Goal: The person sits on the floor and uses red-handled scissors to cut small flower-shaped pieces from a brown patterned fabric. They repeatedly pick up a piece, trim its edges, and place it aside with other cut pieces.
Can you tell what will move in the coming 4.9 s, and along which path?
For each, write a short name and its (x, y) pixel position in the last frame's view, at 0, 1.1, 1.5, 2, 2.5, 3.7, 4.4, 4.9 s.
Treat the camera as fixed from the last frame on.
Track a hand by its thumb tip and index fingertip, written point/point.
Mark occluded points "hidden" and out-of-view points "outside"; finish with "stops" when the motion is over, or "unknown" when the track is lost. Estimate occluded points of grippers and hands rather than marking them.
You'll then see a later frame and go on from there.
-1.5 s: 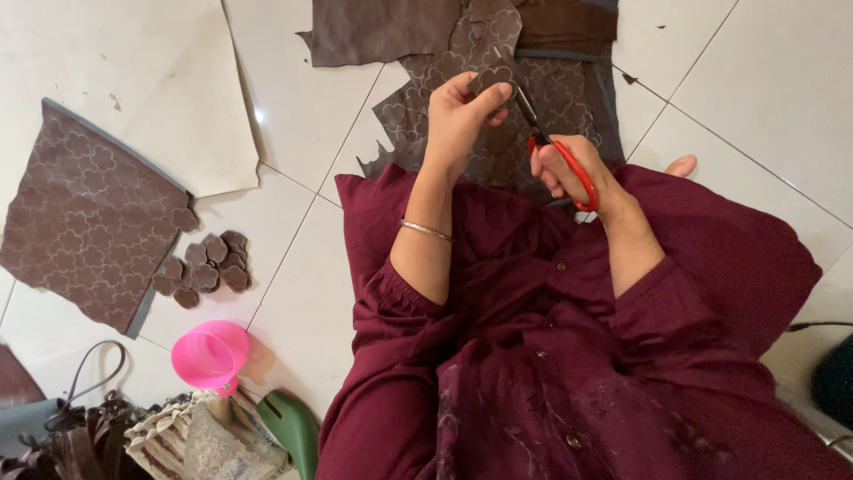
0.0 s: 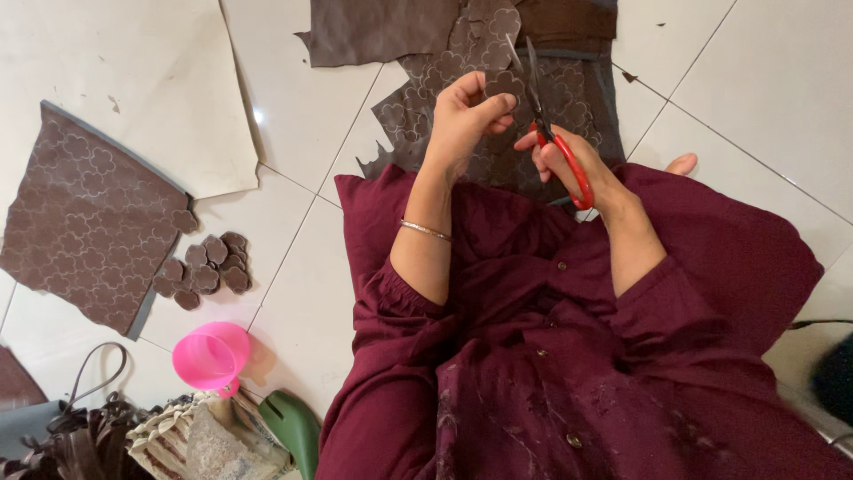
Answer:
right hand: (539, 139)/(522, 148) (547, 150)/(518, 153) (545, 151)/(517, 155) (546, 142)/(533, 168) (553, 148)/(544, 173) (539, 143)/(520, 153) (542, 139)/(523, 156) (540, 141)/(536, 168)

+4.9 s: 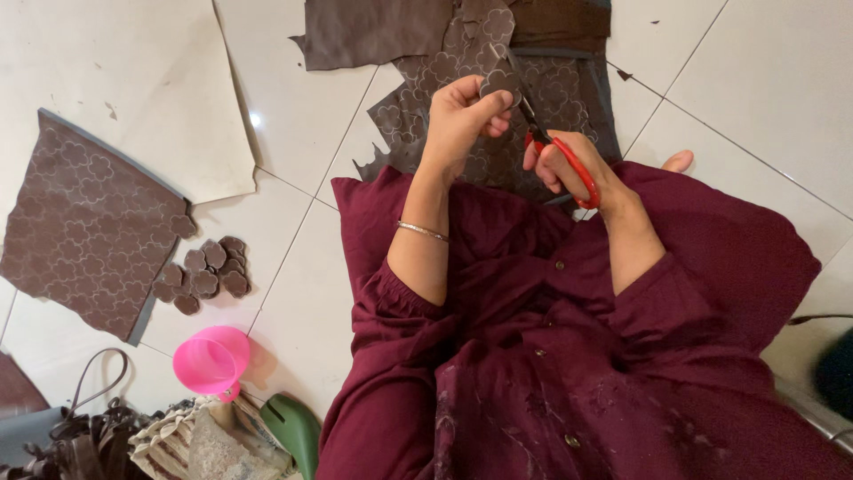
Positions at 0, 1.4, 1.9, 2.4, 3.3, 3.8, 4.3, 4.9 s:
left hand: (507, 95)/(503, 101) (507, 95)/(503, 93) (514, 96)/(508, 104) (517, 94)/(510, 105) (520, 91)/(516, 100) (522, 89)/(519, 97) (515, 93)/(509, 99) (508, 95)/(502, 102)
right hand: (536, 141)/(533, 168) (536, 139)/(521, 149) (537, 148)/(520, 150) (541, 144)/(519, 156) (550, 141)/(526, 160) (552, 139)/(530, 159) (556, 137)/(541, 166) (559, 140)/(545, 172)

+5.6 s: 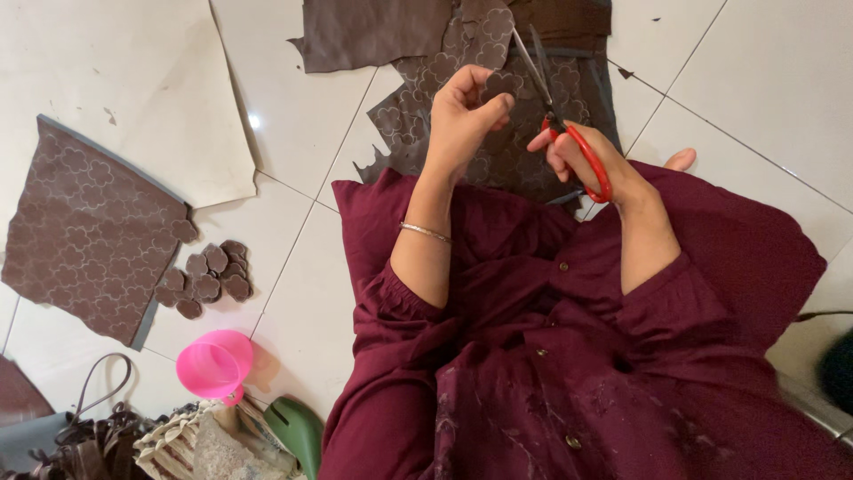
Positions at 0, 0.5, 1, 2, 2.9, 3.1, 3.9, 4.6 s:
red-handled scissors: (556, 123) (545, 133) (544, 137) (541, 136) (559, 108) (554, 114) (533, 131) (533, 132)
small brown flower-shaped fabric piece: (503, 87) (505, 93) (500, 96) (498, 96) (482, 75) (487, 75) (494, 78) (500, 80)
left hand: (507, 98)/(498, 91) (509, 96)/(504, 107) (503, 102)/(499, 112) (502, 98)/(498, 108) (486, 79)/(483, 74) (478, 74)/(484, 73) (501, 83)/(491, 75) (511, 88)/(499, 80)
right hand: (556, 134)/(537, 152) (549, 156)/(532, 162) (549, 145)/(528, 167) (547, 145)/(537, 173) (555, 120)/(533, 132) (542, 124)/(534, 135) (525, 140)/(515, 153) (532, 141)/(516, 157)

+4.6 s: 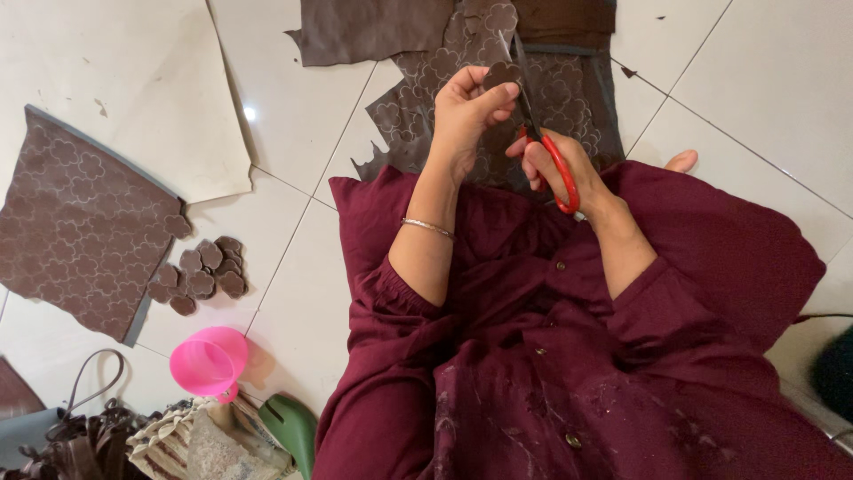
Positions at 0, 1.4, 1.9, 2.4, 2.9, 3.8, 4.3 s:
red-handled scissors: (534, 131) (538, 130) (538, 127) (556, 111) (560, 104) (604, 81) (571, 91)
small brown flower-shaped fabric piece: (501, 77) (505, 79) (501, 79) (481, 66) (196, 211) (176, 228) (176, 228)
left hand: (512, 85)/(500, 77) (513, 86)/(507, 78) (509, 86)/(505, 81) (477, 69)/(481, 62) (202, 204)/(184, 204) (462, 84)/(451, 60) (523, 91)/(520, 86)
right hand: (533, 140)/(516, 156) (540, 141)/(525, 165) (539, 136)/(525, 158) (549, 119)/(537, 142) (544, 120)/(548, 137) (587, 87)/(565, 104) (539, 115)/(537, 117)

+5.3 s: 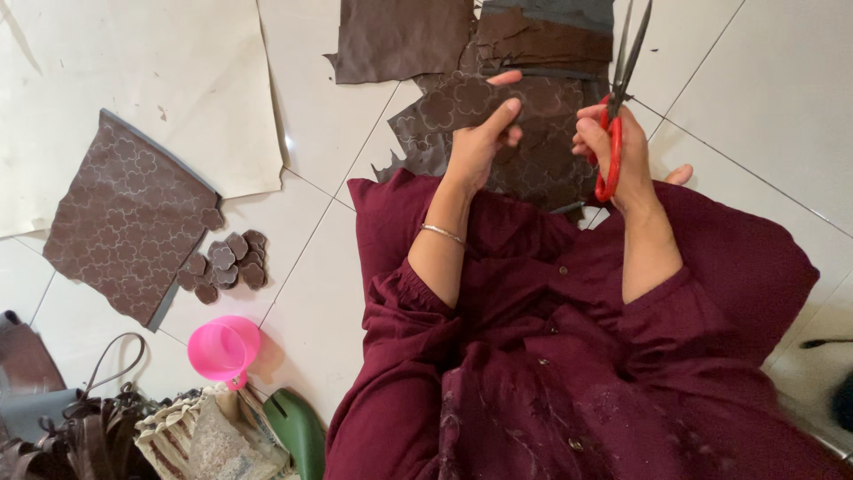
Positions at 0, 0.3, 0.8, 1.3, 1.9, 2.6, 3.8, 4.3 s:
red-handled scissors: (613, 109) (550, 139) (547, 143) (548, 140) (547, 139) (547, 139) (546, 140) (556, 131)
brown flower-patterned fabric strip: (488, 103) (463, 90) (492, 103) (495, 105) (493, 107) (491, 108) stops
left hand: (514, 104)/(516, 76) (484, 87)/(470, 54) (525, 99)/(514, 64) (531, 101)/(519, 66) (530, 100)/(518, 68) (528, 99)/(516, 69) stops
right hand: (583, 123)/(583, 118) (540, 152)/(534, 165) (539, 152)/(525, 162) (547, 149)/(534, 171) (551, 149)/(542, 179) (550, 147)/(544, 182) (552, 147)/(546, 188) (549, 144)/(544, 172)

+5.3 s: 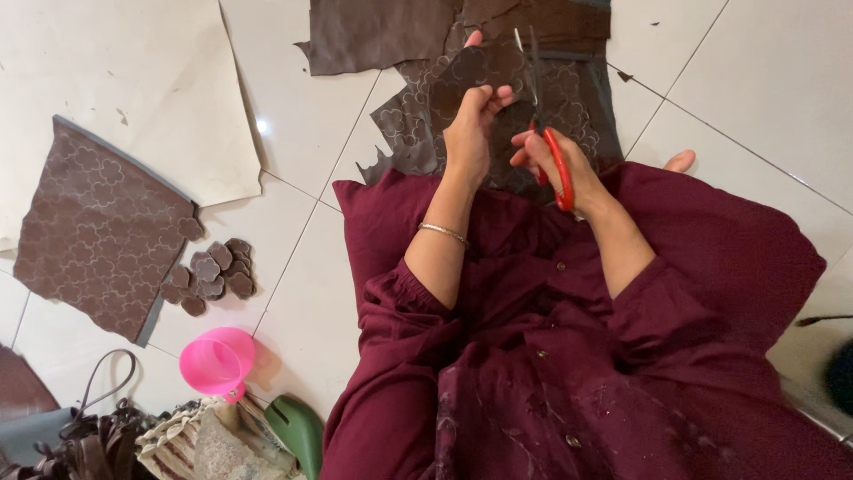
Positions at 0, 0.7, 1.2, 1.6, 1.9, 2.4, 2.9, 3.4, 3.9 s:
brown flower-patterned fabric strip: (477, 80) (496, 80) (498, 80) (498, 80) (500, 80) (506, 75) stops
left hand: (482, 88)/(494, 81) (519, 92)/(506, 58) (524, 93)/(508, 51) (524, 92)/(509, 49) (525, 92)/(509, 48) (503, 81)/(489, 55) (509, 84)/(499, 60) (509, 83)/(498, 59) (515, 86)/(503, 64)
right hand: (531, 135)/(516, 143) (534, 139)/(508, 156) (534, 142)/(509, 158) (542, 140)/(520, 162) (545, 143)/(529, 165) (535, 142)/(529, 159) (551, 138)/(533, 166) (557, 137)/(534, 171) (559, 137)/(525, 170)

